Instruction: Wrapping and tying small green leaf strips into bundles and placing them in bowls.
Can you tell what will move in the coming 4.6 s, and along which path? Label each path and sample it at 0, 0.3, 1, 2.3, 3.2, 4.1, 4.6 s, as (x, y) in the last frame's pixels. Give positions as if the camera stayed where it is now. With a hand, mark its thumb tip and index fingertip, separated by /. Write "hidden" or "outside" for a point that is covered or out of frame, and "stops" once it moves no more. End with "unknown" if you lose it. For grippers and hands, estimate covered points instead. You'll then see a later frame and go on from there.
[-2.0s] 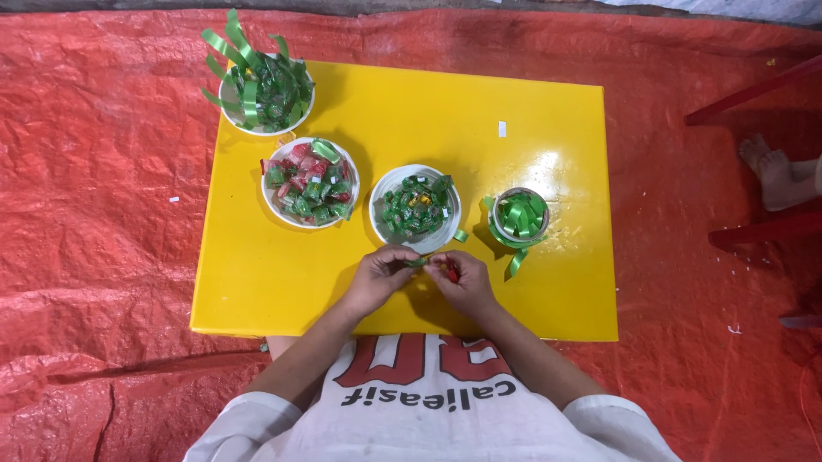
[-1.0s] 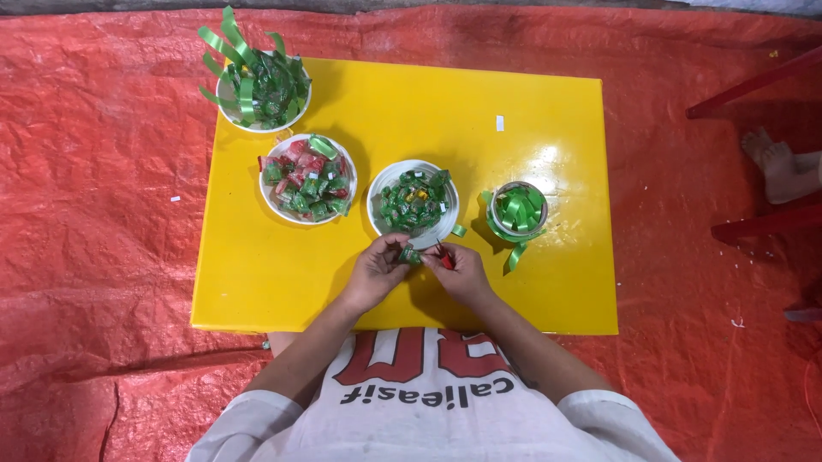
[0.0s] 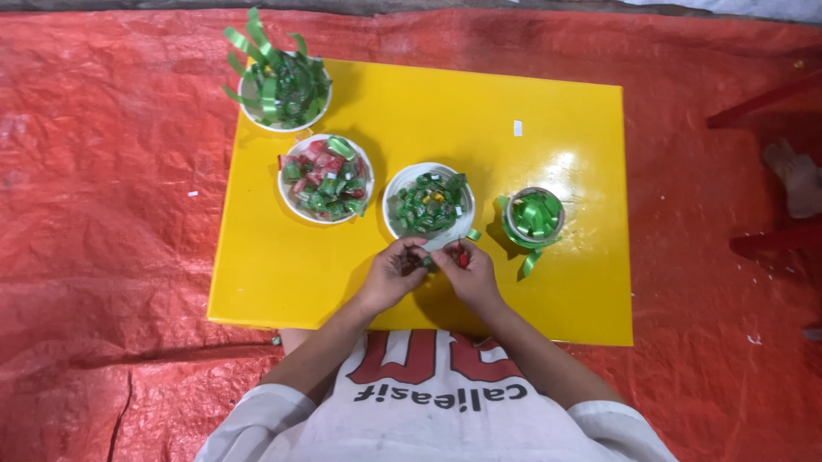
small green wrapped bundle: (423, 261) (419, 259) (310, 195) hidden hidden hidden hidden
small green wrapped bundle: hidden hidden hidden (404, 231) (422, 254) (420, 257) (430, 267)
left hand: (430, 273)/(428, 242) (436, 275)/(431, 243) (312, 206)/(304, 193) (398, 240)/(397, 224) (423, 262)/(419, 243) (428, 267)/(429, 249) (427, 280)/(436, 255)
right hand: (435, 252)/(444, 256) (443, 257)/(446, 263) (448, 261)/(451, 272) (437, 268)/(438, 252) (435, 256)/(433, 250) (432, 260)/(432, 250) (428, 266)/(434, 267)

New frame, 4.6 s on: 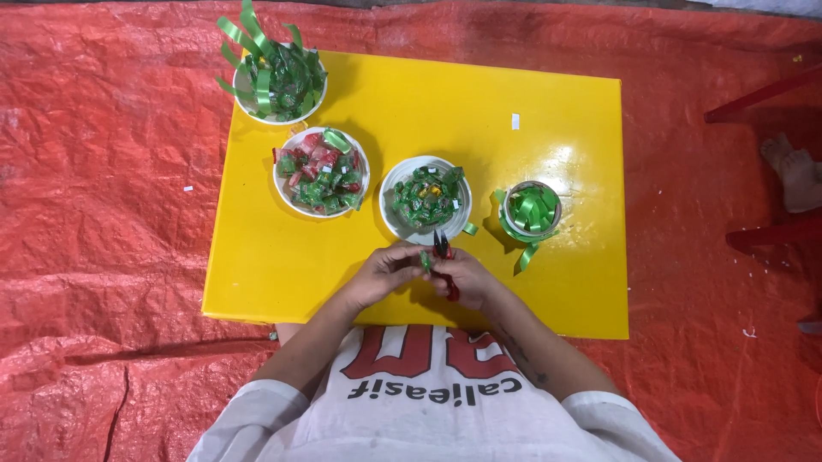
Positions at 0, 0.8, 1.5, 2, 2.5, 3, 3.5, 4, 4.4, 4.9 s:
red-handled snips: (446, 259) (460, 261) hidden hidden (494, 260) stops
left hand: (423, 274)/(432, 248) (412, 256)/(416, 243) (421, 264)/(424, 242) (421, 258)/(424, 250) (425, 260)/(428, 255) (415, 257)/(419, 252) (416, 257)/(418, 242) (429, 268)/(429, 258) (417, 251)/(417, 238) (433, 258)/(431, 246)
right hand: (423, 259)/(430, 260) (444, 263)/(455, 242) (422, 258)/(420, 240) (430, 254)/(432, 245) (427, 260)/(429, 252) (427, 258)/(427, 248) (426, 260)/(425, 259) (427, 269)/(434, 276) (431, 256)/(425, 251) (442, 255)/(439, 248)

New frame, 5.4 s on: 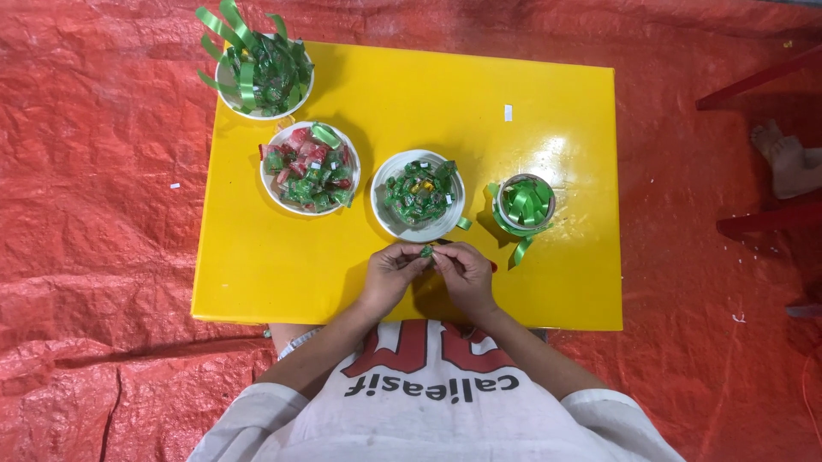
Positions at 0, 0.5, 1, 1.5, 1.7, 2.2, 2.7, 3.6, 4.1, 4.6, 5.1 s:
left hand: (433, 258)/(431, 246) (431, 261)/(430, 248) (432, 263)/(434, 248) (428, 261)/(429, 246) (427, 260)/(429, 244) (430, 263)/(429, 249) (431, 261)/(427, 248) (416, 253)/(422, 250) (419, 257)/(422, 251) stops

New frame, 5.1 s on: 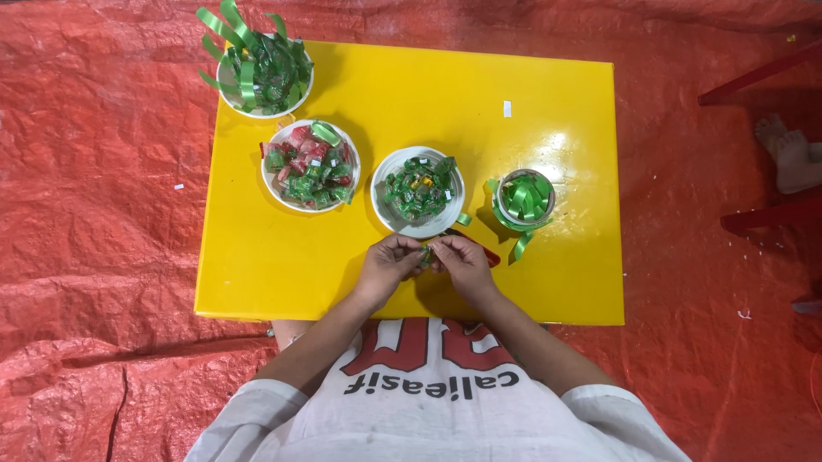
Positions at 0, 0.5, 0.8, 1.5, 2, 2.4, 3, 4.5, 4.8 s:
small green wrapped bundle: (425, 255) (424, 262) (423, 259) (423, 256) (424, 257) (426, 252) (295, 181) hidden hidden
left hand: (423, 256)/(422, 246) (426, 265)/(424, 250) (427, 265)/(425, 249) (428, 265)/(426, 251) (432, 268)/(430, 247) (431, 262)/(427, 245) (298, 194)/(291, 186) (409, 241)/(408, 232) (413, 227)/(414, 219)
right hand: (436, 244)/(427, 248) (430, 246)/(427, 254) (431, 245)/(428, 254) (435, 247)/(429, 253) (433, 246)/(429, 256) (438, 242)/(431, 248) (436, 249)/(427, 248) (434, 247)/(438, 243) (442, 258)/(443, 255)

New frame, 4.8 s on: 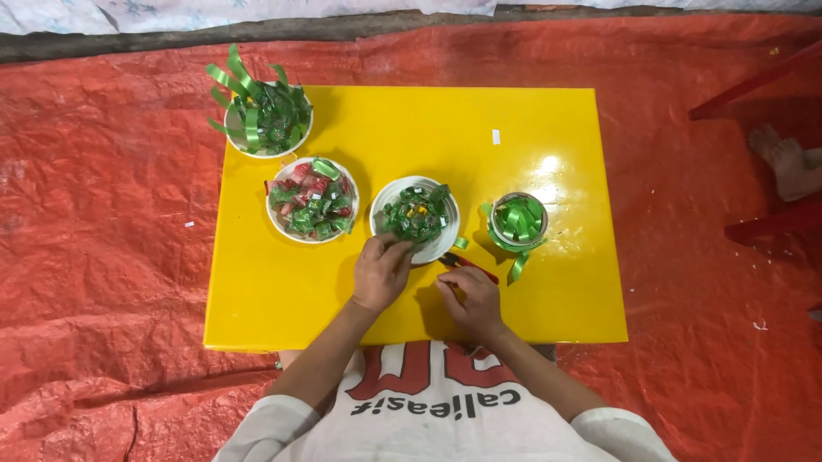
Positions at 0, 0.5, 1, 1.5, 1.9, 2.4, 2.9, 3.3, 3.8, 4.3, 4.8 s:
small green wrapped bundle: hidden hidden hidden hidden (413, 252) (412, 257) (423, 273) (424, 279) (422, 286) (422, 292) (423, 286)
left hand: (409, 251)/(410, 243) (410, 257)/(411, 258) (408, 262)/(407, 265) (412, 264)/(411, 268) (411, 263)/(410, 267) (410, 271)/(407, 271) (416, 273)/(423, 259) (417, 281)/(419, 272) (417, 284)/(422, 276) (422, 289)/(427, 282) (426, 287)/(426, 276)
right hand: (438, 280)/(439, 277) (435, 278)/(435, 275) (421, 247)/(423, 239) (422, 246)/(425, 242) (419, 244)/(423, 239) (421, 252)/(425, 251) (434, 273)/(429, 268) (431, 273)/(424, 274) (428, 283)/(425, 282) (431, 287)/(427, 287) (429, 283)/(426, 280)

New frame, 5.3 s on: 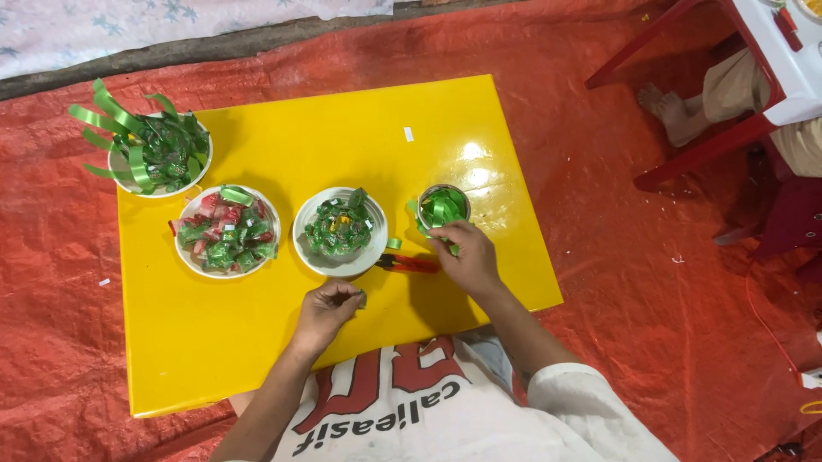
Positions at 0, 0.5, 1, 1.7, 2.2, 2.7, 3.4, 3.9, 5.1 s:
red-handled snips: (408, 263) (408, 263) (408, 263) (408, 263) (414, 280) (461, 246) (439, 214) (429, 212) (432, 305)
left hand: (364, 299)/(363, 295) (355, 297)/(354, 295) (356, 297)/(353, 293) (348, 288)/(348, 271) (406, 191)/(410, 184) (404, 197)/(412, 201) (403, 202)/(409, 205) (400, 203)/(402, 212) (393, 292)/(397, 290)
right hand: (432, 242)/(428, 235) (420, 200)/(424, 189) (417, 199)/(416, 203) (411, 251)/(408, 239) (425, 282)/(413, 265) (450, 252)/(450, 218) (429, 209)/(432, 201) (423, 206)/(428, 197) (409, 297)/(409, 285)

